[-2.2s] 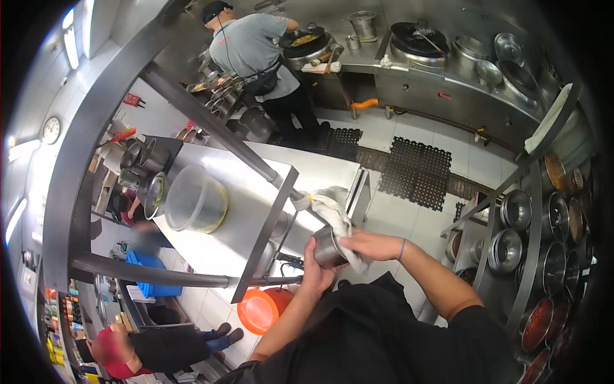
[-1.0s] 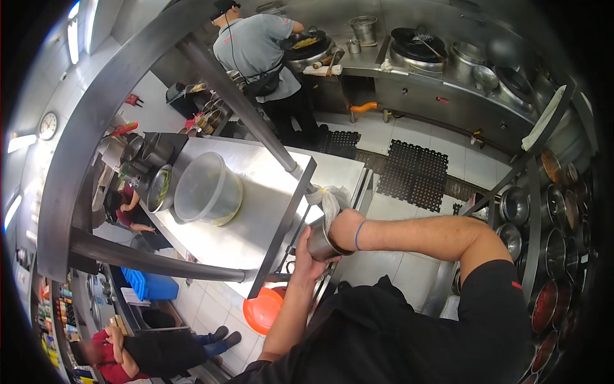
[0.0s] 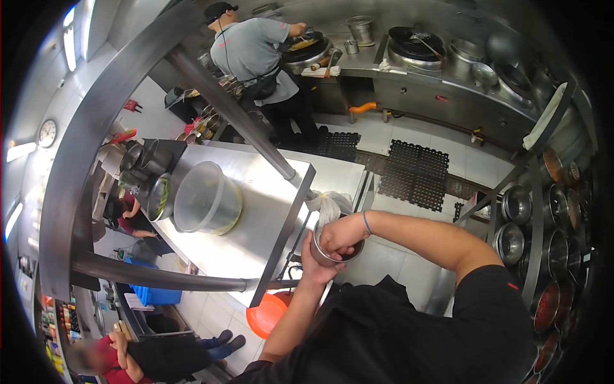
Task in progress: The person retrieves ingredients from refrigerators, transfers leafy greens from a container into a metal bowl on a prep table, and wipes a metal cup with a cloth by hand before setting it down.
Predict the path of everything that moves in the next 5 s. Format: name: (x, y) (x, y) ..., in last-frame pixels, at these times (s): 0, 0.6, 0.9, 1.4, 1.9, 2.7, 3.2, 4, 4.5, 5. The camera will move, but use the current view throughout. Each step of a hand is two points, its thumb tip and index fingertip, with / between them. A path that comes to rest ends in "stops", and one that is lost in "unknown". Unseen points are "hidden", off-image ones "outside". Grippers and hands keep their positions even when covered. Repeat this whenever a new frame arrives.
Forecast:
metal cup: (336, 246) (333, 249) (325, 246) (336, 252) (327, 253) (332, 251) (326, 244) (355, 265) (354, 216) (356, 174)
white cloth: (329, 208) (336, 210) (338, 228) (341, 218) (340, 232) (333, 212) (350, 224) (335, 228) (349, 219) (360, 211)
left hand: (309, 231)/(336, 231) (314, 235)/(338, 233) (305, 235)/(331, 225) (312, 238)/(336, 232) (305, 243)/(330, 232) (313, 240)/(338, 235) (295, 242)/(322, 231) (323, 242)/(346, 238) (367, 247)/(328, 203) (354, 224)/(349, 207)
right hand: (330, 253)/(338, 257) (352, 252)/(354, 251) (355, 242)/(364, 247) (360, 246)/(356, 240) (348, 236)/(357, 241) (330, 247)/(336, 253) (374, 230)/(383, 231) (354, 246)/(341, 238) (358, 215)/(344, 212) (367, 185)/(366, 176)

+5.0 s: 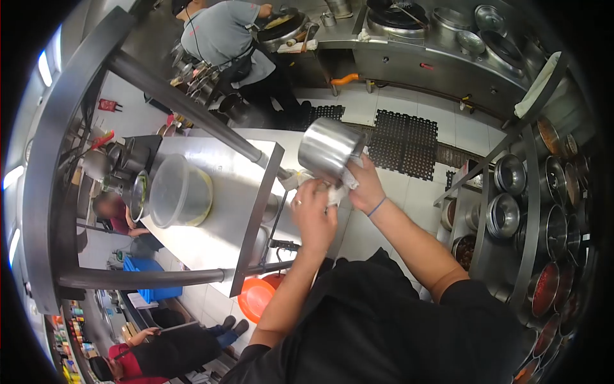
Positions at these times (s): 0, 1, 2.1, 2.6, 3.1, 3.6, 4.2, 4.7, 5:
metal cup: (330, 149) (322, 154) (320, 231) (347, 203) (338, 221) (275, 341) (195, 337) (188, 273) (187, 231)
white cloth: (338, 187) (371, 169) (322, 202) (320, 167) (375, 211) (332, 201) hidden hidden hidden
left hand: (332, 202)/(325, 184) (296, 164)/(294, 177) (303, 233)/(298, 231) (316, 202)/(305, 219) (308, 235)/(304, 246) (251, 338)/(241, 345) (187, 337)/(184, 343) (182, 275)/(180, 277) (184, 237)/(182, 238)
right hand: (343, 159)/(341, 149) (367, 171)/(363, 148) (328, 200)/(304, 199) (364, 153)/(339, 164) (366, 180)/(346, 190) (364, 225)/(375, 214) (231, 332)/(230, 324) (198, 309)/(196, 301) (204, 292)/(205, 281)

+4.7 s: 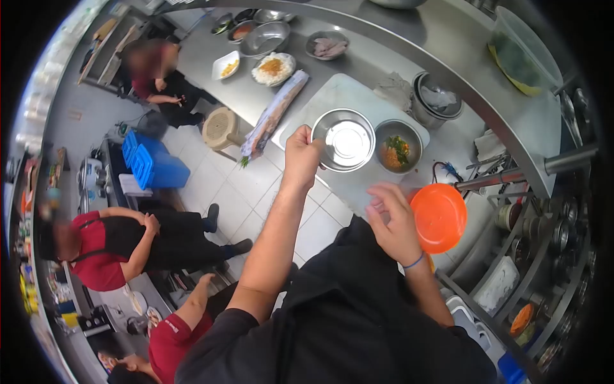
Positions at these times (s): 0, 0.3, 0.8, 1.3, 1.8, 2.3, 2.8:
metal cup: (342, 140) (342, 82) (366, 62) stops
metal bowl of chopped garlic, chili and herbs: (397, 147) (397, 147) (397, 147) (387, 146) (356, 98) (384, 162) (387, 154)
left hand: (321, 141)/(317, 142) (328, 87)/(324, 87) (361, 62)/(360, 62) (298, 84)/(296, 82) (289, 113)/(291, 107) (421, 83)/(408, 74) (449, 120)/(441, 117)
right hand: (369, 211)/(371, 194) (365, 182)/(371, 165) (388, 171)/(396, 178) (381, 166)/(381, 167) (358, 116)/(357, 118) (381, 187)/(381, 183) (386, 177)/(381, 180)

